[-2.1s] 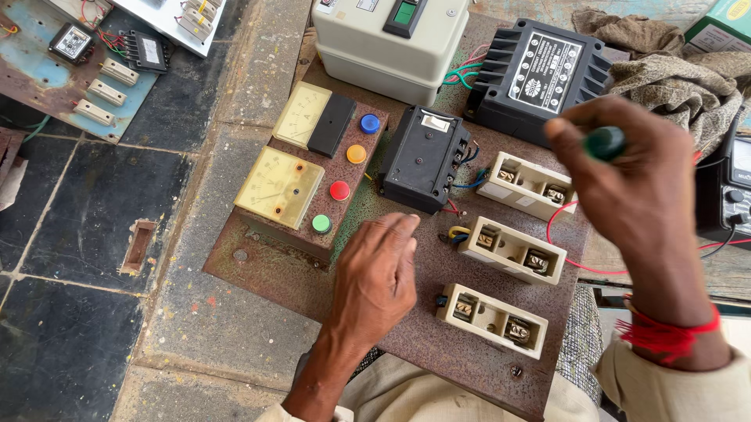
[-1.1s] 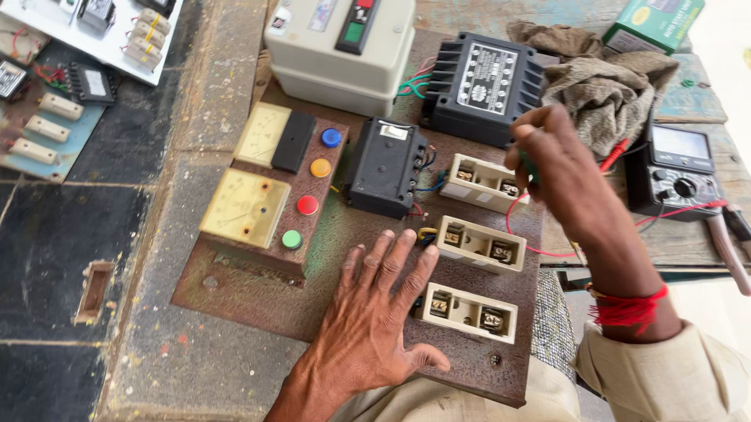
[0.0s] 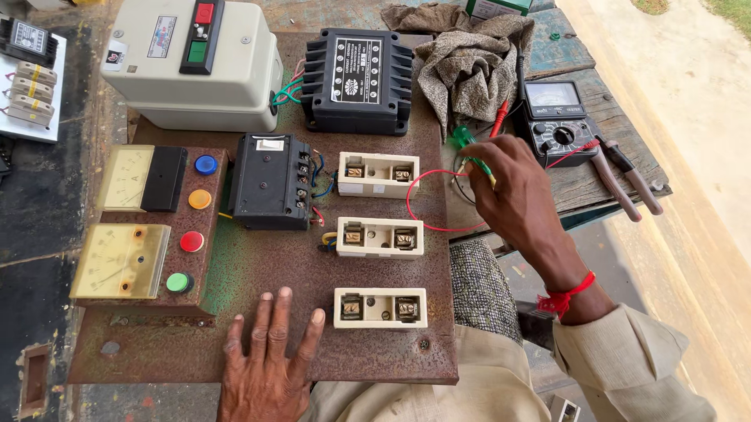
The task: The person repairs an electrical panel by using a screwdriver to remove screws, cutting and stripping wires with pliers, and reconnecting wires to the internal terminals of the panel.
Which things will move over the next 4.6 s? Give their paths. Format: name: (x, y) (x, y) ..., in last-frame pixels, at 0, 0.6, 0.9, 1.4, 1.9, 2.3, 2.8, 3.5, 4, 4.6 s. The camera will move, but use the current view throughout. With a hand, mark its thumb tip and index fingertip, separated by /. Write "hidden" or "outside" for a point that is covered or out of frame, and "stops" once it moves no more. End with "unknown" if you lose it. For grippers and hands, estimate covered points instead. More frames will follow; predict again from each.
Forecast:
green-handled screwdriver: (481, 166) (481, 156) (482, 167) (482, 178) (481, 188) (480, 197) stops
rusty electrical control panel: (276, 217) (267, 206) (272, 228) (324, 297) (320, 379) (318, 207) (303, 118) outside outside outside
pink-handled pliers: (617, 172) (617, 172) (617, 172) (598, 165) (610, 154) (559, 254) (344, 282) (271, 222) (243, 189) (244, 174)
left hand: (310, 370)/(320, 307) (283, 347)/(297, 290) (298, 351)/(310, 311) (339, 393)/(351, 362) outside (315, 306)/(355, 345) unknown
right hand: (468, 169)/(463, 156) (468, 179)/(466, 162) (490, 204)/(492, 190) (583, 195)/(618, 164) (599, 198)/(613, 191) (536, 290)/(522, 261) (359, 338)/(323, 283) (296, 282)/(242, 204) (275, 241)/(211, 187) (240, 222)/(232, 177)

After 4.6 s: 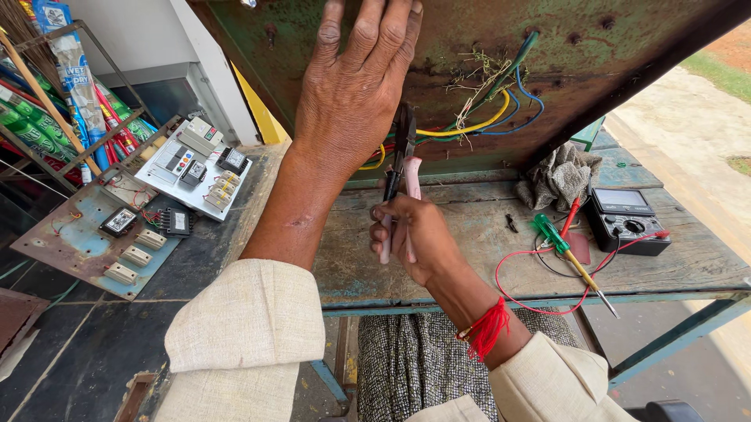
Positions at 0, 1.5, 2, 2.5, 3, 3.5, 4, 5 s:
right hand: (390, 206)/(387, 184) (399, 209)/(400, 193) (424, 208)/(382, 175) (418, 198)/(381, 172) (407, 199)/(380, 173) (404, 197)/(393, 175) (413, 206)/(387, 167) (421, 216)/(367, 186)

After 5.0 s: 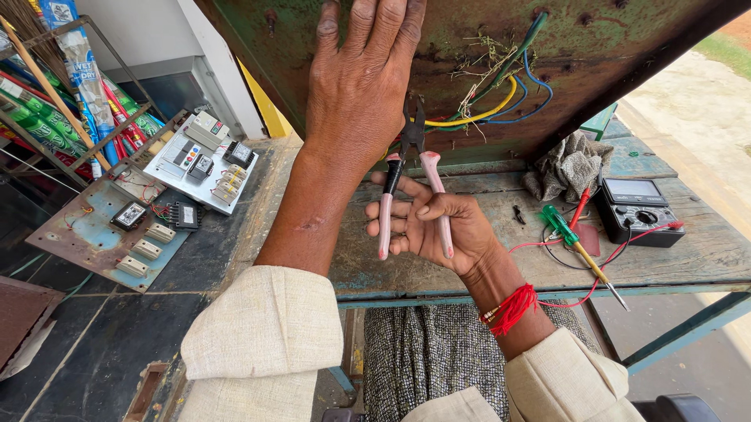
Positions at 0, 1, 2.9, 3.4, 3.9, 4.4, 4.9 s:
pink-handled pliers: (412, 164) (430, 195) (459, 176) (457, 175) (456, 175) (452, 185) (459, 174)
right hand: (428, 210)/(373, 179) (433, 240)/(418, 201) (458, 209)/(434, 177) (457, 212)/(431, 177) (452, 206)/(433, 183) (455, 219)/(437, 185) (447, 208)/(447, 195)

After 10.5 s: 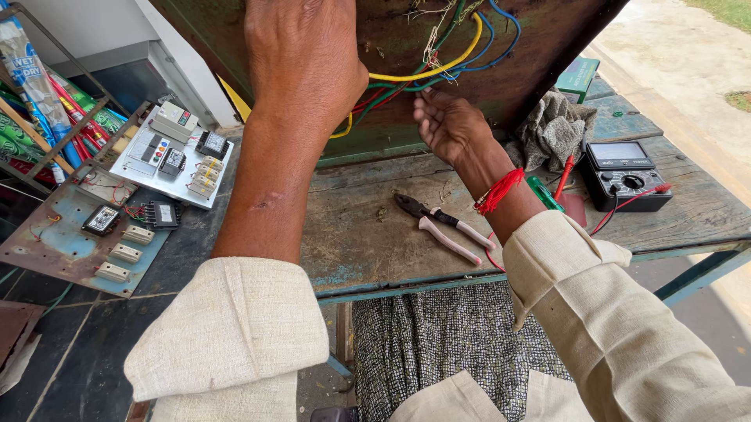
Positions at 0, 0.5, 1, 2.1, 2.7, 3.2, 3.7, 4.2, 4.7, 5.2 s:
rusty electrical control panel: (417, 38) (415, 38) (416, 33) (401, 12) (396, 12) (396, 13) (398, 13) (398, 14) (397, 16) (404, 15)
left hand: (326, 42)/(340, 1) (329, 41)/outside (329, 43)/outside (322, 34)/outside (323, 30)/outside (324, 27)/outside (324, 29)/outside (319, 31)/outside (320, 32)/outside (315, 34)/outside
right hand: (430, 89)/(422, 93) (434, 88)/(423, 94) (433, 89)/(425, 88) (431, 86)/(415, 93) (430, 94)/(427, 93) (437, 93)/(421, 93) (430, 91)/(424, 92) (429, 90)/(424, 93) (430, 93)/(425, 93) (397, 105)/(383, 118)

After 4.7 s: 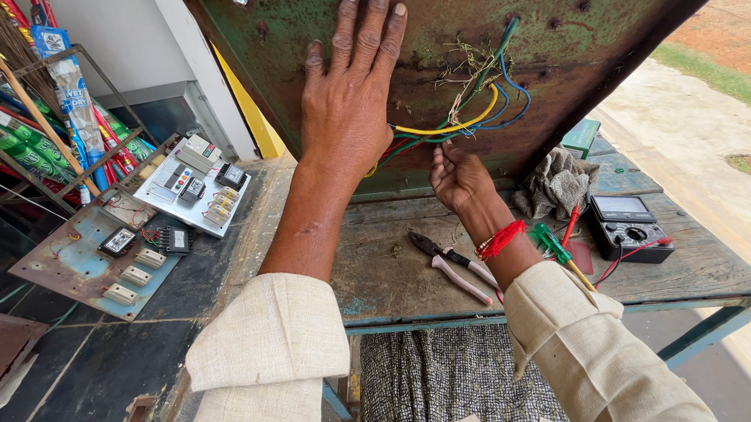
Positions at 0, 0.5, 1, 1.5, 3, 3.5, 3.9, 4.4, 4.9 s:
left hand: (362, 91)/(398, 4) (358, 92)/(396, 18) (368, 103)/(395, 28) stops
right hand: (449, 142)/(444, 142) (421, 153)/(408, 163) (410, 105)/(396, 115) stops

